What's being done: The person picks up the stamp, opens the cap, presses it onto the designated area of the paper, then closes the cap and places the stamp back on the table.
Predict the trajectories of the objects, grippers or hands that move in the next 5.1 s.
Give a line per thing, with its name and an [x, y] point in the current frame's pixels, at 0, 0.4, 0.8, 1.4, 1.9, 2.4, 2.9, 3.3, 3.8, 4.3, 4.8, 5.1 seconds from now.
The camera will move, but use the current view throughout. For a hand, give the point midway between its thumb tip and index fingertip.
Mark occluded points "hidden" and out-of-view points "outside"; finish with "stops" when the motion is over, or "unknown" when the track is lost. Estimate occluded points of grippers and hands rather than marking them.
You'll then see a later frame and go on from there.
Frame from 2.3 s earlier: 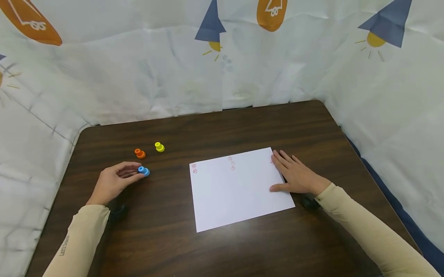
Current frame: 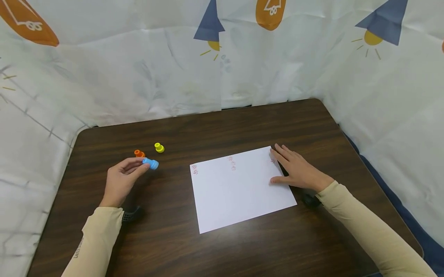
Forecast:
blue stamp: [149, 162] [153, 159] [149, 151] [156, 144] [169, 144] [179, 147] [185, 150] [190, 152] [193, 154] stops
blue stamp cap: [155, 165] [160, 161] [156, 152] [164, 145] [176, 145] [185, 148] [192, 151] [196, 153] [199, 155] stops
left hand: [134, 164] [137, 160] [135, 152] [141, 144] [154, 144] [165, 147] [171, 150] [176, 152] [180, 154] stops
right hand: [263, 166] [258, 155] [250, 147] [233, 134] [216, 133] [202, 138] [196, 145] [194, 149] [190, 155] stops

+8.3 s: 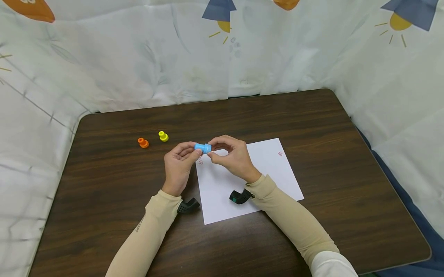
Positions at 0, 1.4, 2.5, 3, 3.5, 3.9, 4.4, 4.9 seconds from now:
blue stamp: [202, 148] [202, 149] [199, 147] [199, 152] [198, 155] [199, 159] [201, 163] [202, 166]
blue stamp cap: [209, 148] [210, 150] [216, 141] [220, 137] [227, 135] stops
left hand: [188, 148] [188, 149] [185, 147] [183, 151] [184, 155] [185, 159] [187, 164] [189, 166]
right hand: [198, 150] [198, 152] [205, 143] [211, 138] [217, 136] stops

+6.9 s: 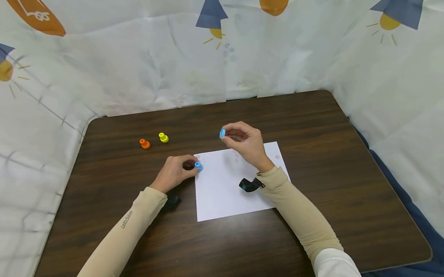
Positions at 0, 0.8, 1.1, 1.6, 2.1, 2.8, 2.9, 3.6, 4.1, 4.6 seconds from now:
blue stamp: [198, 166] [196, 154] [196, 148] [197, 142] [200, 143] [203, 145] stops
blue stamp cap: [223, 133] [222, 133] [221, 134] [218, 139] [212, 143] [210, 146] stops
left hand: [188, 167] [183, 155] [183, 148] [183, 142] [187, 144] [189, 146] stops
right hand: [213, 134] [213, 134] [212, 135] [208, 140] [204, 146] [200, 148] stops

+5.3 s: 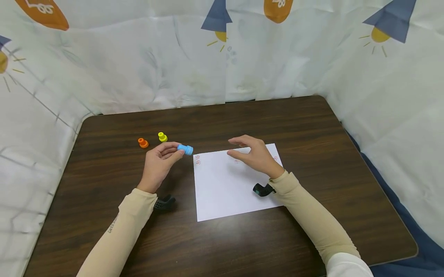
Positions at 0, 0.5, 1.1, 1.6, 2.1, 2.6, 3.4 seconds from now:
blue stamp: [185, 149] [162, 149] [145, 152] [139, 151] [132, 147] stops
blue stamp cap: [190, 151] [168, 151] [150, 154] [144, 154] [137, 149] stops
left hand: [170, 149] [147, 149] [130, 152] [124, 151] [118, 146] [118, 141] [110, 144]
right hand: [218, 148] [237, 148] [254, 157] [259, 166] [263, 171] stops

